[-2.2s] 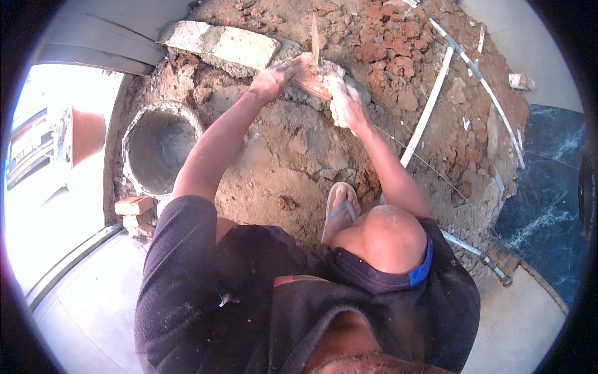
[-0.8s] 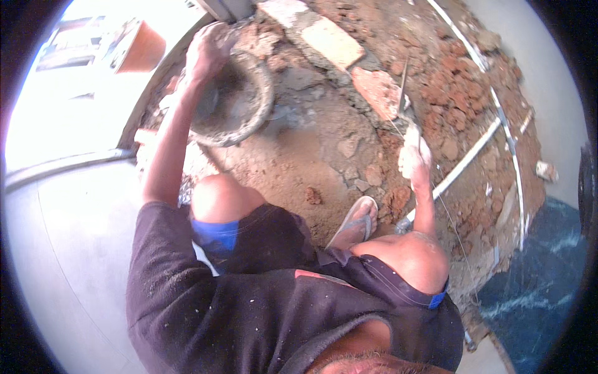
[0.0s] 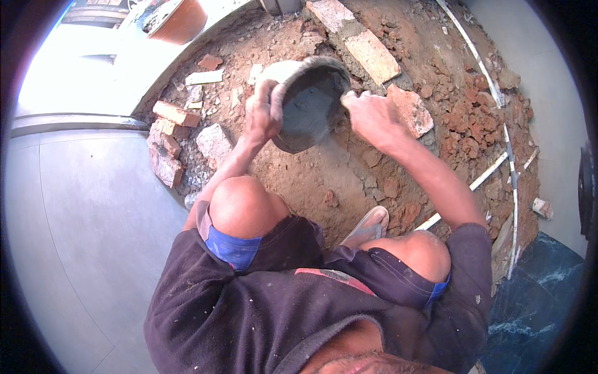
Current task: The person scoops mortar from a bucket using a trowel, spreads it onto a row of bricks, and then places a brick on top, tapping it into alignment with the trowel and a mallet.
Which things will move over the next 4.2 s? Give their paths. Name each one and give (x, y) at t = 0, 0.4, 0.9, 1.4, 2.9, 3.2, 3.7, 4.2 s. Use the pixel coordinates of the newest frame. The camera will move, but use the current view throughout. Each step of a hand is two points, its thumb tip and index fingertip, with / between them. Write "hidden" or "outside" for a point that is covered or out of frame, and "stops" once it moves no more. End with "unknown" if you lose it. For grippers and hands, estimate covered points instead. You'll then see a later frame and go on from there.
trowel with wooden handle: (336, 105) (307, 121) (296, 126) (284, 118) (430, 89) (422, 84) (394, 84) (397, 113)
gray cement-coated bucket: (305, 103) (296, 104) (296, 104) (291, 100) (126, 79) (105, 67) (136, 21) hidden
left hand: (279, 87)/(276, 85) (251, 92)/(254, 91) (248, 91)/(252, 96) (242, 90)/(247, 96) (76, 107)/(81, 101) (71, 93)/(73, 89) (124, 32)/(120, 33) outside
right hand: (360, 110)/(356, 102) (328, 132)/(323, 127) (316, 143)/(312, 131) (308, 143)/(303, 129) (434, 131)/(442, 119) (429, 125)/(437, 114) (399, 121)/(411, 113) (404, 157)/(413, 147)

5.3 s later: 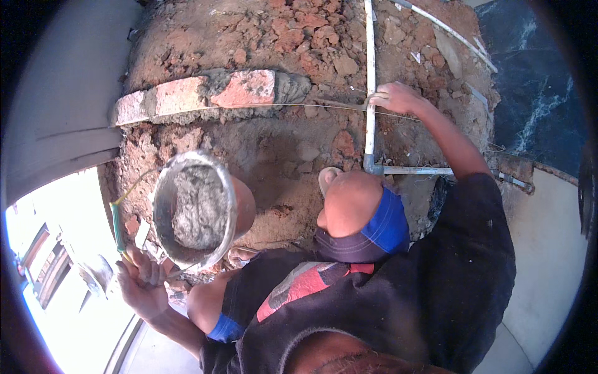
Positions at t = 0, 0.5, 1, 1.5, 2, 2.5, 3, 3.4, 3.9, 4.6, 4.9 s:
trowel with wooden handle: (346, 104) (361, 49) (352, 32) (335, 33) (313, 83) outside (227, 182) (256, 219) (271, 159) (324, 55) (319, 81)
orange mortar bucket: (201, 210) (219, 225) (220, 224) (218, 226) (216, 229) (221, 227) (236, 207) (240, 197) (231, 208) (221, 220) (218, 220)
left hand: (113, 261)/(133, 253) (174, 279)/(180, 279) (177, 280)/(186, 283) (170, 287)/(185, 293) (149, 259)/(156, 261) (168, 245)/(181, 250) (168, 227)/(186, 229) (170, 212)/(188, 210) (167, 227)/(180, 220) (164, 239)/(179, 234) (163, 235)/(178, 233)
right hand: (372, 101)/(377, 100) (374, 44)/(382, 37) (373, 38)/(382, 42) (351, 33)/(364, 30) (349, 96)/(352, 80) outside (269, 163)/(260, 157) (278, 212)/(271, 205) (333, 157)/(322, 147) (366, 81)/(359, 71) (346, 79)/(344, 75)

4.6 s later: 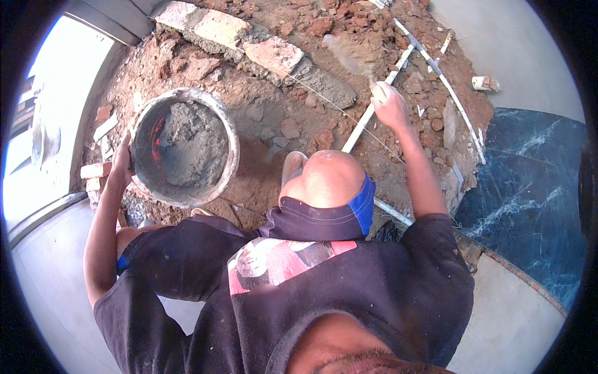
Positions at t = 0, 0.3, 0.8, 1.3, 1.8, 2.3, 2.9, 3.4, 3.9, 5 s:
trowel with wooden handle: (355, 61) (337, 79) (352, 105) (363, 88) (254, 114) (227, 166) (356, 88) (367, 89) (361, 90) (327, 88)
orange mortar bucket: (184, 148) (182, 147) (182, 149) (186, 149) (210, 136) (207, 139) (179, 147) (182, 152) stops
left hand: (129, 132)/(142, 137) (129, 129)/(142, 137) (126, 135)/(135, 150) (130, 132)/(142, 141) (151, 106)/(165, 115) (148, 110)/(162, 115) (125, 130)/(131, 147) (114, 174)/(112, 176) (135, 184)/(131, 189) (141, 178)/(136, 182)
right hand: (374, 97)/(373, 87) (359, 89)/(359, 87) (377, 114)/(378, 112) (392, 111)/(392, 108) (285, 119)/(280, 109) (266, 165)/(258, 158) (383, 126)/(387, 111) (393, 117)/(395, 106) (377, 97)/(378, 88) (340, 100)/(341, 106)

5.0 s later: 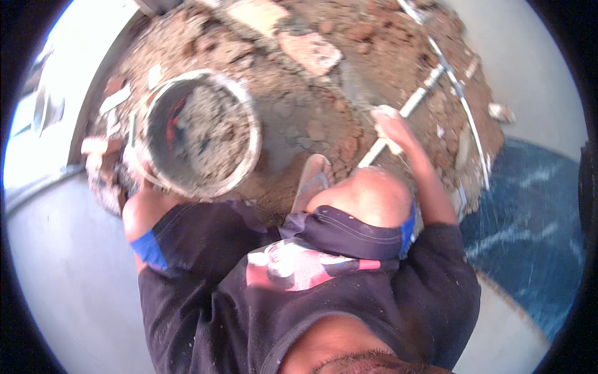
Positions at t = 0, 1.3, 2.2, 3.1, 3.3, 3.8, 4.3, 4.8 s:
trowel with wooden handle: (363, 96) (236, 147) stops
red brick with grayish face: hidden (95, 148) (374, 63) (360, 87) stops
left hand: (148, 154)/(141, 157) (78, 144)/(98, 125) (301, 62)/(283, 31) (259, 76)/(250, 60) (264, 76)/(256, 59) (256, 70)/(248, 52) (254, 66)/(250, 45) (145, 60)/(134, 48)
right hand: (375, 112)/(375, 117) (195, 112)/(192, 85) (364, 98)/(385, 60) (355, 109)/(366, 84) (353, 106)/(363, 81) (357, 98)/(362, 80) (358, 98)/(366, 80) (364, 99)/(370, 79)

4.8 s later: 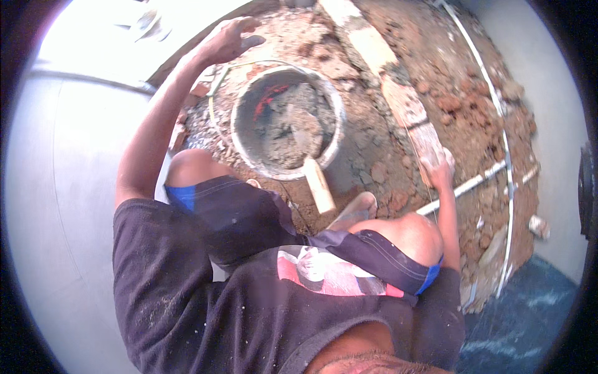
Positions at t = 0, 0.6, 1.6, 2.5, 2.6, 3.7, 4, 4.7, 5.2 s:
rubber mallet: hidden hidden (211, 8) (461, 170) (459, 169) (459, 148) (464, 148) (445, 155) (359, 168)
left hand: (263, 38)/(257, 24) (203, 155)/(190, 148) (219, 40)/(210, 52) (427, 157)/(438, 145) (427, 159)/(438, 146) (420, 143)/(423, 128) (418, 140)/(422, 127) (416, 134)/(420, 120) (375, 10)/outside
right hand: (426, 160)/(438, 144) (413, 194)/(417, 186) (363, 130)/(371, 112) (437, 206)/(442, 206) (435, 205)/(440, 205) (434, 187)/(444, 185) (437, 187)/(444, 185) (422, 196)/(424, 196) (375, 194)/(376, 189)

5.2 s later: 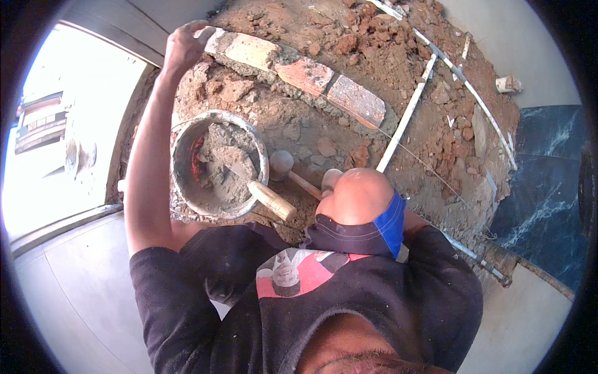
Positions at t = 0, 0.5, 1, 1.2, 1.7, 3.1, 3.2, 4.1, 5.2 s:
trowel with wooden handle: (241, 171) (241, 171) (221, 151) (219, 154) (257, 155) (253, 185) (240, 186) (235, 189) (250, 186)
orange mortar bucket: (220, 165) (220, 165) (220, 166) (221, 161) (220, 161) (233, 154) (233, 155) (239, 151) (236, 157)
rubber mallet: (284, 166) (265, 211) stops
left hand: (213, 28)/(205, 22) (159, 67)/(154, 60) (164, 139)/(164, 147) (164, 140)/(168, 147) (170, 142)/(176, 151) (185, 125)/(184, 125) (188, 122)/(183, 132) (189, 124)/(193, 110) (185, 120)/(184, 136)
right hand: (321, 175)/(322, 170) (271, 203)/(280, 177) (264, 174)/(249, 148) (261, 161)/(268, 151) (311, 154)/(291, 152) (279, 173)/(281, 165) (270, 173)/(270, 170) (260, 185)/(261, 177) (267, 185)/(289, 187)

